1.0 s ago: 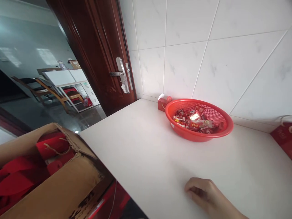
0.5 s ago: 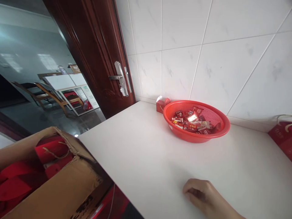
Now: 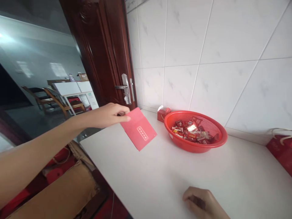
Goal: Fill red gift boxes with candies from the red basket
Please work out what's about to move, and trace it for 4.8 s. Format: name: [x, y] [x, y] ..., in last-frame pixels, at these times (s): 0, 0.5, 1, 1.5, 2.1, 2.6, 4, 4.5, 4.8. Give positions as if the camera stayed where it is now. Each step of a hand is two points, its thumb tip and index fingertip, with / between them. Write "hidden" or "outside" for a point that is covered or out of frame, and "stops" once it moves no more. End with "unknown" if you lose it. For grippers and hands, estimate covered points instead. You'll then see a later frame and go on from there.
small red gift box with white label: [139, 129] [179, 158] [182, 164] [178, 160] [179, 154] stops
left hand: [130, 115]/[118, 120] [167, 153]/[170, 162] [176, 152]/[172, 159] [178, 146]/[177, 151] [187, 127]/[192, 125] [193, 119]/[198, 118] [194, 128]/[194, 129] [188, 130]/[193, 133] [186, 134]/[194, 132]
right hand: [183, 201]/[187, 208] [202, 165]/[199, 164] [190, 158]/[187, 165] [195, 159]/[188, 154] [198, 134]/[196, 127] [196, 119]/[202, 127] [213, 115]/[214, 118] [211, 116]/[214, 118] [210, 116]/[214, 118]

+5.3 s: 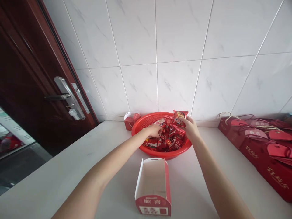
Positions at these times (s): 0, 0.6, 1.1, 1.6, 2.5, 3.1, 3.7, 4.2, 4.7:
bunch of red candy packets: [180, 118] [179, 118] [179, 118] [179, 119] [181, 118] [182, 117] [164, 129] [161, 143] [161, 148]
small red wrapped candy: hidden hidden hidden hidden hidden [165, 124] [146, 154] [153, 194] [153, 194]
left hand: [158, 138]/[160, 136] [158, 144]/[163, 141] [164, 127]/[163, 129] [178, 115]/[175, 120] [163, 141]/[164, 142] [169, 122]/[166, 123] [152, 148]/[153, 146] [148, 149]/[151, 154] [153, 155]/[153, 162]
right hand: [178, 117]/[181, 118] [177, 118]/[180, 118] [176, 119]/[180, 119] [174, 118]/[177, 117] [174, 119]/[179, 117] [175, 118]/[180, 116] [161, 141]/[160, 126] [154, 162]/[155, 141] [153, 164]/[156, 141]

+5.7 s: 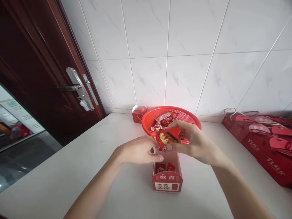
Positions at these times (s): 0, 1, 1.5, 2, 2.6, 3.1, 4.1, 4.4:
small red gift box with white label: [167, 172] [167, 162] [169, 164] [169, 165] [169, 166] [168, 167] [170, 170] [171, 170]
bunch of red candy packets: [167, 137] [167, 157] [168, 162] [166, 165] hidden hidden hidden hidden
left hand: [163, 159]/[162, 156] [157, 170]/[168, 147] [158, 172]/[169, 150] [159, 172]/[173, 145] [158, 172]/[169, 152] [159, 171]/[165, 155] [158, 166]/[167, 154] [166, 167]/[169, 146]
right hand: [168, 145]/[166, 136] [171, 157]/[168, 150] [175, 153]/[167, 152] [179, 164]/[177, 170] [165, 169]/[169, 171] [163, 166]/[168, 168] [174, 157]/[172, 161] [177, 156]/[175, 151]

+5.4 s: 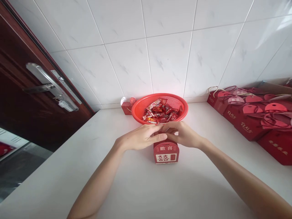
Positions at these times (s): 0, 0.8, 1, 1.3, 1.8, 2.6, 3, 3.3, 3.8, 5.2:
small red gift box with white label: [166, 149] [163, 150] [163, 150] [163, 150] [164, 151] [164, 150] [165, 151] [164, 153] [165, 148] [173, 151]
left hand: [168, 135]/[168, 135] [161, 143]/[155, 144] [160, 142]/[154, 138] [162, 141]/[163, 147] [164, 141]/[163, 149] [160, 141]/[160, 146] [162, 145]/[163, 144] [162, 144]/[165, 141] [162, 139]/[168, 133] [167, 136]/[169, 138]
right hand: [164, 135]/[162, 136] [168, 134]/[166, 133] [167, 140]/[166, 142] [169, 140]/[168, 144] [170, 136]/[171, 140] [177, 132]/[175, 134] [178, 132]/[177, 134] [179, 132]/[176, 134] [177, 153]/[167, 131] [174, 139]/[171, 138]

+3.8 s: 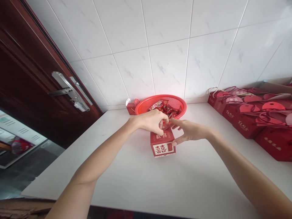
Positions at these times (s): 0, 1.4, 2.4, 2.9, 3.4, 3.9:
small red gift box with white label: [163, 141] [169, 144] [169, 144] [172, 145] [180, 142] [179, 139]
left hand: [160, 133]/[166, 128] [164, 131]/[166, 133] [161, 136]/[163, 135] [169, 145]/[171, 129] [181, 148]/[179, 129] [182, 145]/[179, 128]
right hand: [173, 146]/[165, 127] [171, 134]/[168, 134] [170, 138]/[171, 140] [174, 137]/[173, 136] [183, 134]/[181, 133] [180, 137]/[176, 128]

